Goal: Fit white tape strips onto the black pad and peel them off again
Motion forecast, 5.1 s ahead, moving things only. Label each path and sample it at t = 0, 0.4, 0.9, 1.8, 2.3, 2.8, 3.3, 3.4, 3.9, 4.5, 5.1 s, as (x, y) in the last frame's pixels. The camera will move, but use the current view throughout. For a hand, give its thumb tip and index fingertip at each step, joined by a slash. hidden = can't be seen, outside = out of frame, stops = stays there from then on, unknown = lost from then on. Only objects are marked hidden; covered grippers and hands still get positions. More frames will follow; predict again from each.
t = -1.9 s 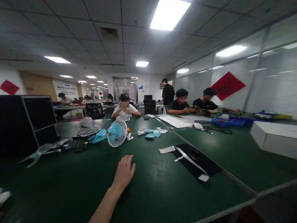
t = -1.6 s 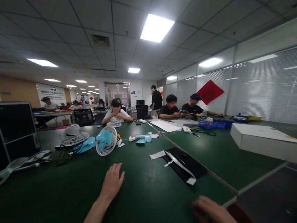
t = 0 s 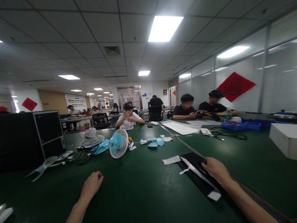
white tape strip with side tabs: (194, 169) (194, 169) (191, 169) (187, 159) (177, 179) (178, 180) (145, 174) (141, 173) (104, 152) (83, 159) (84, 154)
black pad: (200, 171) (200, 171) (200, 171) (200, 171) (200, 171) (200, 171) (200, 171) (200, 171) (200, 171) (197, 174) (150, 184)
left hand: (102, 176)/(102, 178) (102, 177)/(102, 179) (103, 177)/(102, 178) (104, 177)/(103, 177) (104, 178)/(104, 178) (105, 177)/(104, 177) (128, 173)/(130, 164) (129, 173)/(132, 166) (91, 162)/(92, 162) (75, 171)/(73, 171) (76, 168)/(75, 167)
right hand: (202, 162)/(204, 166) (196, 159)/(194, 158) (188, 169)/(189, 165) (183, 147)/(182, 146) (168, 170)/(166, 168) (171, 173)/(169, 172) (147, 173)/(145, 173) (143, 174)/(142, 173) (181, 153)/(183, 149) (201, 163)/(200, 162) (150, 170)/(148, 166)

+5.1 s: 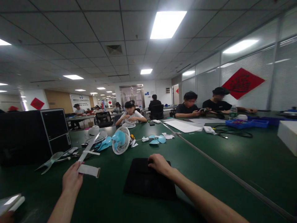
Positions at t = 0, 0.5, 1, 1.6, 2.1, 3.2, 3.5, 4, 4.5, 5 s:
white tape strip with side tabs: (88, 149) (119, 153) (137, 165) (147, 178) (147, 179) (143, 180) (143, 180) (146, 180) (145, 180) (143, 180)
black pad: (149, 178) (142, 181) (145, 175) stops
left hand: (80, 163)/(79, 162) (106, 161)/(108, 160) (123, 165)/(124, 169) (135, 175)/(134, 177) (134, 177)/(134, 179) (135, 181)/(142, 184) (136, 181)/(143, 183) (136, 181)/(145, 181) stops
right hand: (150, 166)/(149, 162) (143, 168)/(140, 165) (148, 152)/(148, 159) (162, 174)/(162, 174) (162, 175)/(160, 176) (146, 186)/(142, 188) (150, 191)/(141, 187) (146, 195)/(144, 196) (150, 197)/(147, 200) (145, 191)/(144, 190)

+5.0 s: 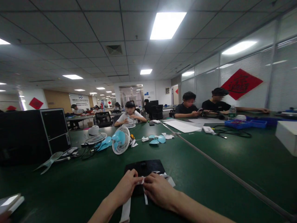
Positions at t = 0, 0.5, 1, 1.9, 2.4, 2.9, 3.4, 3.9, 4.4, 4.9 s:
white tape strip with side tabs: (143, 180) (145, 180) (146, 179) (147, 179) (154, 165) (190, 156) (190, 160) (190, 160) (189, 159) (188, 157)
black pad: (145, 173) (145, 173) (145, 173) (147, 175) (157, 166) (196, 158) (197, 162) stops
left hand: (138, 181)/(146, 182) (136, 182)/(140, 185) (129, 185)/(131, 185) (108, 172)/(107, 174) stops
right hand: (146, 191)/(144, 190) (149, 181)/(150, 185) (164, 179)/(162, 178) (145, 167)/(145, 161) (161, 156)/(160, 154) (202, 153)/(202, 154) (200, 154)/(204, 154) (195, 166)/(201, 169) (196, 167)/(201, 169) (198, 163)/(196, 163)

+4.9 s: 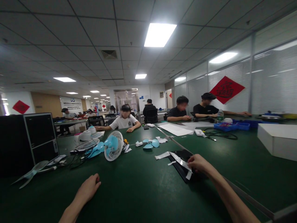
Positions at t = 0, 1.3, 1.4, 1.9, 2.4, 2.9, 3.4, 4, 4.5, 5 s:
white tape strip with side tabs: (180, 161) (160, 170) (160, 170) (160, 170) (160, 170) (160, 170) (161, 171) (158, 147) (131, 175) (133, 183)
black pad: (186, 167) (186, 167) (187, 165) (185, 156) (137, 190) (132, 195) (130, 191) stops
left hand: (99, 182)/(98, 182) (99, 182)/(99, 183) (99, 182)/(99, 183) (99, 182)/(99, 182) (99, 182)/(99, 182) (103, 181)/(103, 182) (104, 181)/(104, 182) (104, 167)/(105, 170) (114, 171)/(117, 182) (119, 187)/(118, 191)
right hand: (189, 166)/(187, 166) (178, 160)/(179, 158) (188, 158)/(189, 157) (191, 148)/(193, 151) (135, 174)/(134, 172) (137, 175)/(137, 169) (168, 178)/(166, 176) (167, 153)/(166, 154) (148, 172)/(147, 173) (150, 179)/(148, 180)

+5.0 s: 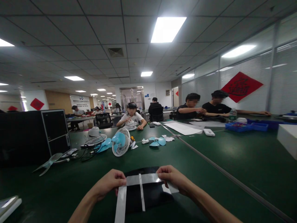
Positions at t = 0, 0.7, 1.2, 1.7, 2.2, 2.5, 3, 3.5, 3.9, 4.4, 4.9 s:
white tape strip with side tabs: (144, 179) (144, 191) (145, 192) (145, 191) (142, 191) (143, 191) (144, 189) (142, 192) (144, 191) stops
left hand: (129, 182)/(127, 185) (130, 195)/(125, 196) (127, 195)/(123, 196) (128, 195)/(140, 194) (130, 193)/(141, 196) (130, 193)/(141, 197) (130, 193)/(141, 195) (128, 195)/(141, 196) (125, 197)/(131, 195) (121, 199)/(122, 197) (113, 175)/(113, 176)
right hand: (159, 176)/(157, 177) (161, 187)/(159, 186) (160, 188)/(159, 186) (158, 189)/(151, 191) (145, 202)/(143, 202) (147, 213)/(143, 209) (148, 218)/(144, 216) (145, 201)/(145, 206) (162, 190)/(162, 195) (166, 188)/(163, 188) (148, 177)/(145, 166)

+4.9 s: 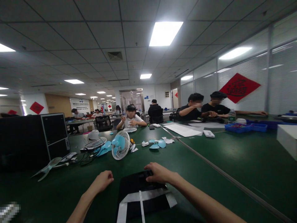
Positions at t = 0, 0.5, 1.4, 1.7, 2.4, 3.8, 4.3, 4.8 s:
white tape strip with side tabs: (144, 195) (144, 196) (192, 166) (195, 169) (196, 169) (166, 170) stops
black pad: (143, 191) (143, 191) (197, 168) (202, 171) (203, 171) (199, 172) (195, 163) (142, 190)
right hand: (148, 181)/(144, 169) (142, 181)/(142, 173) (204, 161)/(210, 165) (206, 163)/(212, 165) (209, 178)/(208, 171) (199, 160)/(199, 158) (198, 152)/(199, 154) (141, 176)/(141, 172)

